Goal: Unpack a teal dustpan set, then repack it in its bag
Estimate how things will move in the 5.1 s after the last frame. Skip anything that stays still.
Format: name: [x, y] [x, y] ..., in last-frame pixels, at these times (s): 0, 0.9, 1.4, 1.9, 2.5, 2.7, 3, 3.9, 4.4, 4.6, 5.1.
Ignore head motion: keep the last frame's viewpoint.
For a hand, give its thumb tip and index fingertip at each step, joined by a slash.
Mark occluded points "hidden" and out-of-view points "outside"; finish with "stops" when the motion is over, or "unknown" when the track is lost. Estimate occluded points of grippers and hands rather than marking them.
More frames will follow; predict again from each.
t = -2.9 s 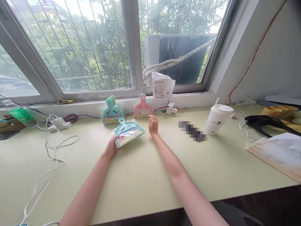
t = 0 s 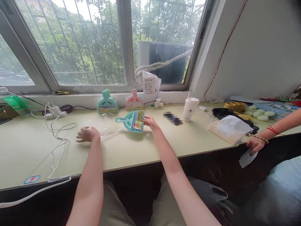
teal dustpan: [132, 122] [124, 123] [131, 127] [123, 127] [141, 134] [141, 133] [141, 133] [128, 123] [122, 123] stops
small teal brush: [130, 121] [123, 122] [131, 123] [154, 126] [141, 131] [141, 131] [141, 132] [127, 121] [122, 121] stops
colorful label card: [138, 121] [149, 116] [164, 116] [164, 116] [164, 116] [164, 116] [164, 116] [164, 116] [164, 116] [164, 116] [153, 122]
clear plastic bag: [100, 126] [88, 129] stops
left hand: [101, 125]/[99, 126] [117, 121]/[118, 120] [127, 121]/[127, 117] [113, 124]/[114, 126] [131, 129]/[131, 130] [126, 129]/[129, 125] [125, 130]/[130, 128] [125, 122]/[123, 119] [119, 121]/[117, 121] stops
right hand: [141, 121]/[142, 117] [149, 118]/[147, 119] [131, 120]/[131, 119] [150, 121]/[151, 121] [138, 126]/[139, 125] [134, 130]/[135, 128] [135, 131]/[136, 130] [143, 114]/[143, 113] [156, 119]/[156, 115] [156, 121]/[156, 118] [159, 123]/[158, 124]

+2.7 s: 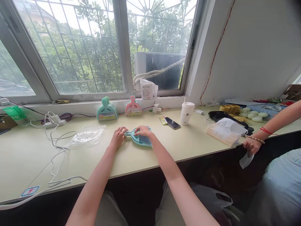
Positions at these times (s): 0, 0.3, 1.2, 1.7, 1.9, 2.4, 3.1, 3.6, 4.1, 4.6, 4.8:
teal dustpan: [141, 139] [141, 139] [128, 129] [122, 130] [122, 130] [123, 130] [123, 130] [126, 127] [128, 128] stops
small teal brush: [141, 137] [141, 137] [127, 127] [121, 128] [122, 128] [122, 128] [121, 128] [124, 125] [126, 126] stops
colorful label card: [163, 121] [163, 121] [163, 121] [163, 121] [163, 121] [153, 127] [150, 138] [127, 133] [129, 134] [131, 135] [131, 135]
left hand: [126, 136]/[129, 132] [125, 136]/[130, 134] [125, 129]/[122, 126] [119, 128]/[117, 127] [119, 129]/[116, 128] [119, 129]/[117, 127] [118, 129]/[117, 128] [124, 126]/[122, 125] [130, 133]/[124, 126] [129, 135]/[128, 127] [129, 135]/[128, 126]
right hand: [134, 136]/[135, 134] [135, 138]/[136, 136] [143, 120]/[142, 119] [155, 124]/[155, 120] [155, 126]/[155, 124] [158, 128]/[157, 129] [147, 136]/[146, 133] [126, 126]/[130, 120] [131, 127]/[131, 122] [135, 127]/[135, 128] [136, 127]/[135, 128]

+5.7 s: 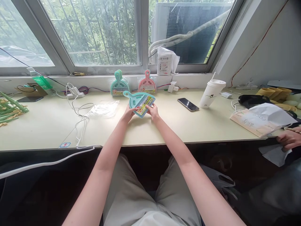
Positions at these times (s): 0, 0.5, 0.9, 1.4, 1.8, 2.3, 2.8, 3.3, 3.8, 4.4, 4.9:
teal dustpan: [141, 103] [143, 103] [145, 105] [144, 110] [145, 106] [145, 104] [142, 103] [144, 98] [142, 100] [143, 101] [140, 107]
small teal brush: [139, 101] [141, 102] [143, 103] [142, 109] [143, 105] [143, 103] [140, 101] [142, 96] [139, 98] [141, 99] [137, 102]
clear plastic bag: [103, 109] [103, 109] [125, 105] [124, 105] [122, 104] [127, 95] [127, 92] [131, 91] [132, 93] [135, 97] [134, 104]
left hand: [139, 108]/[137, 101] [124, 104]/[119, 99] [129, 111]/[131, 109] [128, 112]/[129, 111] [124, 104]/[124, 104] [131, 102]/[129, 99] [128, 98]/[119, 93] [134, 102]/[134, 97] [135, 102]/[140, 103] [131, 98]/[126, 95] [139, 107]/[141, 103]
right hand: [145, 105]/[148, 104] [147, 106]/[149, 105] [149, 106]/[150, 105] [150, 109]/[151, 107] [150, 107]/[151, 105] [148, 107]/[150, 106] [146, 105]/[148, 104] [147, 102]/[149, 101] [145, 103]/[148, 102] [146, 104]/[148, 103] [142, 109]/[143, 106]

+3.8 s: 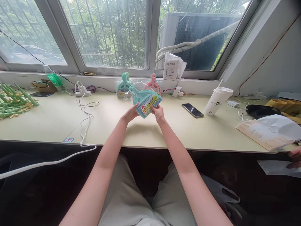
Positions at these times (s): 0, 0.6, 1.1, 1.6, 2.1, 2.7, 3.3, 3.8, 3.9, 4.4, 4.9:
teal dustpan: [146, 102] [147, 103] [144, 108] [143, 109] [143, 109] [151, 100] [154, 97] [152, 97] [152, 97] [142, 103] [142, 102]
small teal brush: [144, 100] [145, 101] [142, 103] [140, 103] [140, 105] [150, 97] [153, 95] [151, 94] [151, 94] [140, 100] [141, 100]
colorful label card: [150, 105] [151, 105] [147, 111] [146, 110] [147, 111] [154, 104] [155, 103] [154, 103] [154, 103] [147, 107] [146, 106]
clear plastic bag: [137, 95] [140, 99] [139, 106] [138, 106] [138, 107] [149, 96] [153, 95] [151, 95] [152, 95] [140, 101] [142, 102]
left hand: [139, 103]/[144, 105] [136, 99]/[131, 96] [143, 108]/[145, 105] [143, 108]/[146, 105] [144, 109]/[146, 102] [146, 108]/[147, 99] [146, 103]/[149, 102] [149, 107]/[153, 105] [150, 107]/[155, 105] [125, 98]/[136, 96] [134, 100]/[141, 100]
right hand: [150, 105]/[152, 105] [150, 106]/[153, 105] [146, 110]/[147, 108] [145, 110]/[147, 107] [146, 109]/[148, 107] [153, 104]/[155, 104] [155, 103]/[158, 104] [154, 103]/[157, 103] [155, 103]/[157, 103] [146, 106]/[149, 105] [147, 105]/[149, 105]

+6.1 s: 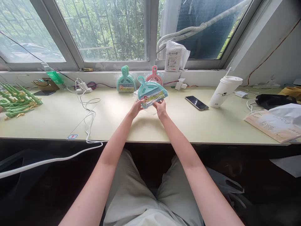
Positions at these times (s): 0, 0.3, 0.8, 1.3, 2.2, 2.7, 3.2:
teal dustpan: [151, 93] [151, 93] [144, 94] [144, 99] [148, 101] [153, 97] [150, 95]
small teal brush: [150, 90] [150, 90] [142, 92] [144, 97] [147, 98] [153, 95] [150, 92]
colorful label card: [153, 98] [153, 98] [146, 98] [146, 103] [149, 106] [153, 101] [150, 100]
clear plastic bag: [150, 94] [151, 93] [143, 96] [144, 101] [147, 102] [152, 98] [149, 96]
left hand: [144, 100]/[146, 97] [146, 102]/[145, 96] [138, 100]/[138, 97] unknown
right hand: [153, 100]/[157, 96] [153, 100]/[157, 97] [163, 100]/[159, 99] [157, 100]/[155, 100] [157, 103]/[158, 101] [159, 103]/[161, 102] [157, 102]/[161, 101]

